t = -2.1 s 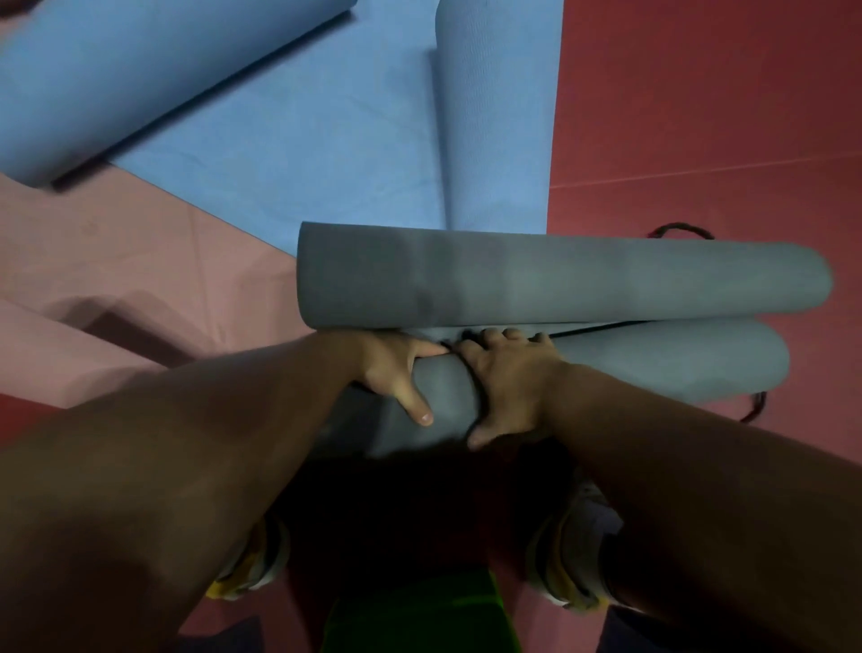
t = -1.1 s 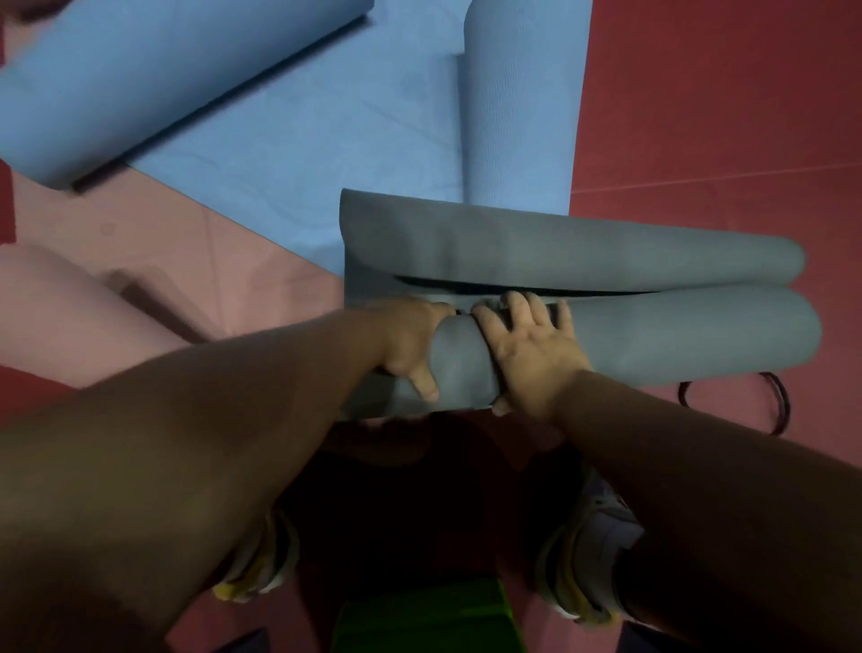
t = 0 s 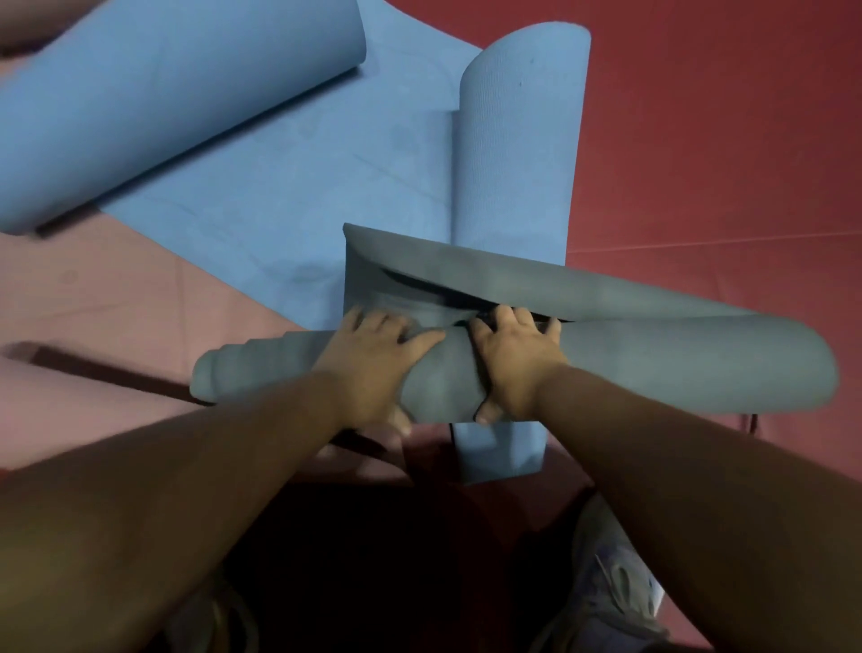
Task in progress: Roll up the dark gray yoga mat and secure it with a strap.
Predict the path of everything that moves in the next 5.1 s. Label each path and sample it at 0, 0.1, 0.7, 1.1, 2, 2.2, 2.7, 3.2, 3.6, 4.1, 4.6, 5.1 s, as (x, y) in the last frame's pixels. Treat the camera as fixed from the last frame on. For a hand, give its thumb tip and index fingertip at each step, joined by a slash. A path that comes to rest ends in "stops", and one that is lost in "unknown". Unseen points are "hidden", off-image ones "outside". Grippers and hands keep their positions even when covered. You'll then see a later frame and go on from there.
dark gray yoga mat: (519, 353) (519, 342) (526, 322) (520, 323) (530, 347) (532, 351) (574, 359) (530, 339) (517, 327) (507, 321) (512, 320) (514, 323)
left hand: (410, 433)/(436, 322) (418, 429)/(436, 313) (404, 389)/(437, 296) (405, 393)/(435, 291) (412, 424)/(429, 324) (451, 425)/(472, 325) (541, 436)/(559, 327) (526, 372)/(512, 315) (481, 375)/(498, 302) (454, 284)/(456, 239) (452, 324)/(448, 324) (451, 376)/(455, 321)
right hand: (479, 424)/(475, 322) (475, 407)/(472, 298) (452, 340)/(488, 274) (463, 293)/(503, 278) (509, 316)/(549, 287) (527, 342)/(591, 286) (668, 296)/(680, 292) (548, 391)/(570, 304) (535, 361)/(537, 244) (526, 348)/(517, 245) (537, 316)/(516, 254) (505, 365)/(486, 269)

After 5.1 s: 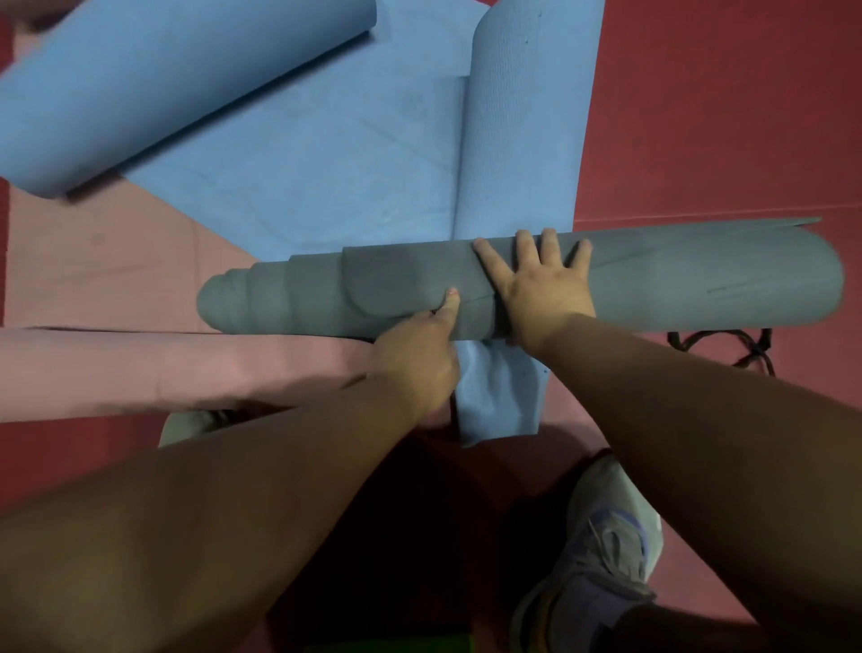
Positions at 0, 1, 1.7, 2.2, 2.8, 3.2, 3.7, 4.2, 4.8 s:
dark gray yoga mat: (512, 285) outside hidden hidden hidden hidden hidden hidden hidden
left hand: (446, 336)/(453, 283) outside unknown
right hand: (503, 329)/(484, 231) (579, 231)/outside unknown

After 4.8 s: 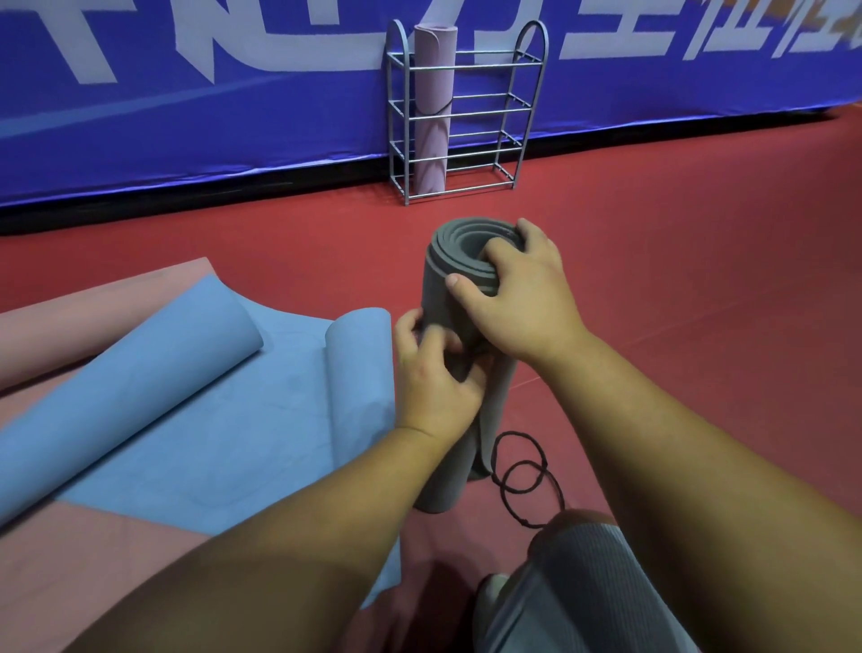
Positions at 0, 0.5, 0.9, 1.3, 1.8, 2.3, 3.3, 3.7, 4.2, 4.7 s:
dark gray yoga mat: (471, 353) (458, 365) (457, 367) (456, 367) (460, 352) (466, 330) (432, 487) (446, 489) (439, 495) (430, 484)
black elastic loop strap: (519, 462) (519, 462) (519, 462) (519, 462) (519, 462) (519, 462) (519, 462) (519, 462) (519, 462) (483, 436)
left hand: (484, 358)/(455, 352) (476, 336)/(441, 252) (462, 340)/(441, 269) (465, 337)/(454, 255) (479, 332)/(479, 258) (444, 313)/(389, 233) (453, 413)/(429, 419) (446, 407)/(434, 405) (453, 430)/(429, 421) (442, 424)/(418, 415)
right hand: (454, 277)/(482, 276) (461, 372)/(521, 302) (471, 377)/(512, 328) (515, 367)/(501, 311) (461, 341)/(509, 322) (440, 312)/(538, 267) (451, 402)/(463, 403) (475, 425)/(471, 421) (480, 472)/(476, 478) (505, 431)/(490, 416)

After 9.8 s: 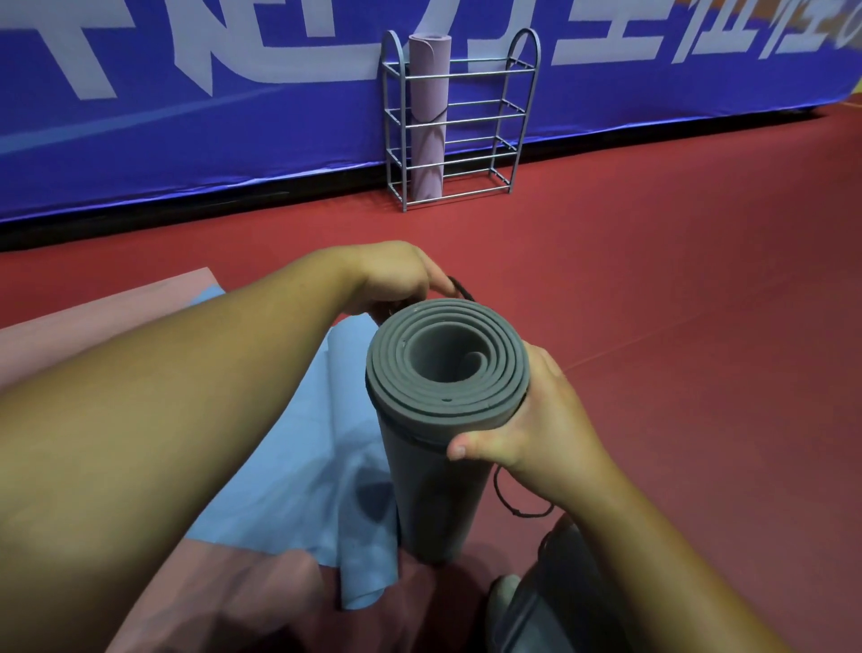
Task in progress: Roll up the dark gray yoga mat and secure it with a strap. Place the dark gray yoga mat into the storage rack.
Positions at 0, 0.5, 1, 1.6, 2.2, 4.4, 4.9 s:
dark gray yoga mat: (442, 431) (447, 418) (456, 422) (458, 427) (456, 422) hidden outside
black elastic loop strap: (444, 370) (440, 422) (451, 448) (446, 503) (439, 510) hidden hidden
left hand: (407, 310)/(464, 311) (376, 401)/(408, 387) (384, 424)/(417, 411) (380, 470)/(411, 458) (385, 475)/(405, 440) unknown
right hand: (438, 452)/(465, 329) (459, 416)/(476, 360) (509, 403)/(486, 376) (511, 452)/(502, 455) (500, 447)/(488, 448) unknown

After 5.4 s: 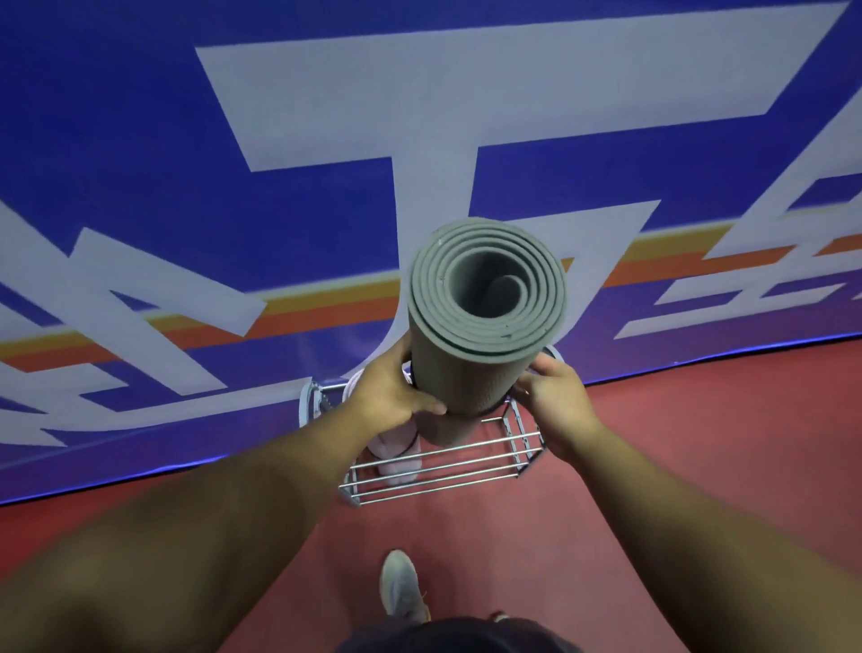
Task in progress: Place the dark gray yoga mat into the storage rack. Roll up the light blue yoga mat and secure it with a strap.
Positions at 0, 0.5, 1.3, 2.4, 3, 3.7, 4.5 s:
dark gray yoga mat: (478, 330) (458, 354) (465, 382) (465, 382) hidden hidden hidden
black elastic loop strap: (467, 415) (440, 408) (447, 403) hidden hidden hidden hidden
left hand: (449, 418)/(436, 349) (420, 412)/(414, 373) (446, 418)/(429, 391) outside unknown
right hand: (513, 386)/(492, 353) (478, 385)/(459, 356) (449, 415)/(450, 398) outside/(259, 640) outside unknown

